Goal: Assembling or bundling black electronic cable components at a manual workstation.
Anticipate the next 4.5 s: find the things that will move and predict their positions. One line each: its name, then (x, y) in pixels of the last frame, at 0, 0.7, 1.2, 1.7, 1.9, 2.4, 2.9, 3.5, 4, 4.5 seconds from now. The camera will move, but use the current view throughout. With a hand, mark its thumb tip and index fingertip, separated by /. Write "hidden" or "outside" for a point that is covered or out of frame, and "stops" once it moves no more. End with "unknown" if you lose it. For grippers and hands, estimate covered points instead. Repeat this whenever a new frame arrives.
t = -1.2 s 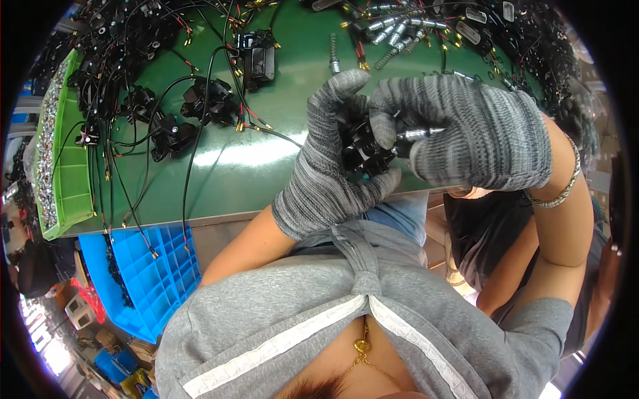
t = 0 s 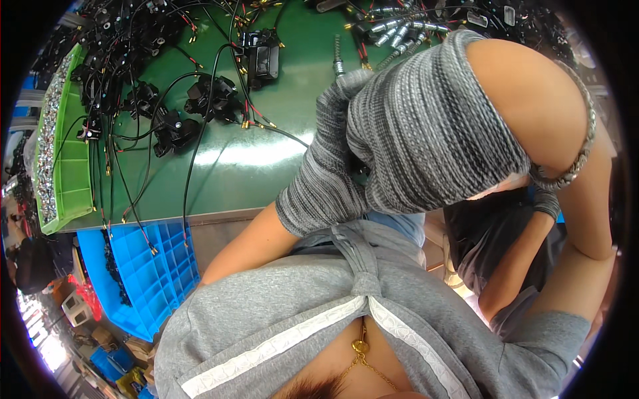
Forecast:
black brake cylinder housing with cable: (356, 165) (375, 150) (369, 147) (370, 150) (373, 151) (368, 150) (365, 151) (372, 158) (363, 155) (375, 158)
silver piston with spring: hidden (384, 147) (378, 143) (381, 144) (386, 145) (383, 143) (374, 148) (380, 154) (369, 153) (383, 158)
black-handled circlip pliers: hidden (497, 95) (448, 109) (436, 114) (426, 120) (412, 116) (397, 112) (412, 124) (388, 106) (416, 113)
left hand: (374, 112)/(390, 90) (399, 187)/(366, 77) (390, 175)/(365, 77) (390, 177)/(373, 85) (393, 191)/(372, 90) (390, 179)/(369, 88) (391, 178)/(380, 91) (392, 180)/(388, 104) (389, 179)/(382, 104) (393, 183)/(382, 127)
right hand: (400, 170)/(361, 124) (478, 102)/(420, 37) unknown

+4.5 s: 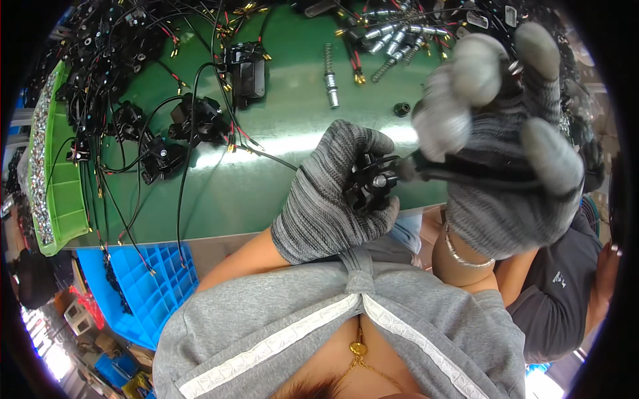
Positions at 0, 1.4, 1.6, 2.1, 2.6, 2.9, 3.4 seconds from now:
black brake cylinder housing with cable: (370, 183) (362, 179) (367, 190) (365, 191) (363, 195) (365, 181) hidden
black-handled circlip pliers: (419, 168) (469, 165) (476, 167) (437, 179) (432, 188) (446, 174) (449, 173)
small black rubber cap: (401, 110) (368, 169) (377, 180) (371, 183) (369, 185) hidden hidden
left hand: (389, 207)/(378, 149) (388, 207)/(364, 127) (389, 213)/(374, 139) (387, 217)/(380, 152) (385, 220)/(372, 150) (385, 210)/(371, 135) unknown
right hand: (555, 189)/(538, 41) (497, 176)/(520, 88) unknown

